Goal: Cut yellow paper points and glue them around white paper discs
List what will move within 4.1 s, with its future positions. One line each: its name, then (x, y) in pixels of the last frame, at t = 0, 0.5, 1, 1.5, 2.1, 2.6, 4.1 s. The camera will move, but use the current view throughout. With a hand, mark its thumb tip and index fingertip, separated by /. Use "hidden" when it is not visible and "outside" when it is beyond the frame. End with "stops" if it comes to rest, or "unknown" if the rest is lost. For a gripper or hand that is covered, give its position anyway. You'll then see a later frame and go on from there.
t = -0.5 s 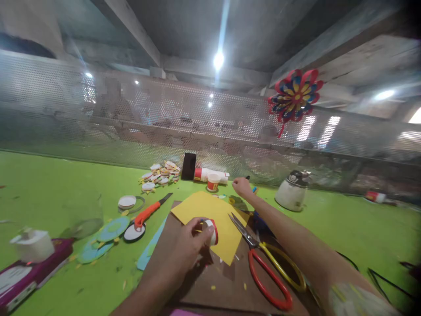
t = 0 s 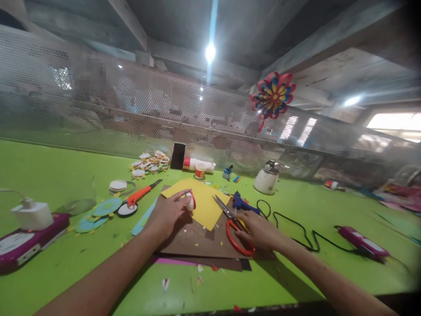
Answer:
small white paper cup piece with red rim: (190, 201) (184, 194) (184, 192) (192, 188) (200, 190) (196, 191) (192, 184)
large scissors with red and yellow handles: (234, 226) (238, 219) (235, 193) (233, 214) (233, 216) (227, 219) (232, 218)
left hand: (194, 203)/(193, 197) (190, 193)/(187, 186) (187, 187)/(188, 186) (191, 187)/(191, 179) (204, 199)/(195, 183) (202, 202)/(193, 181) (197, 187)/(195, 180)
right hand: (238, 231)/(234, 218) (234, 217)/(233, 213) (229, 200)/(227, 196) (223, 217)/(222, 208) (218, 224)/(219, 214) (214, 232)/(215, 219) (222, 227)/(221, 224)

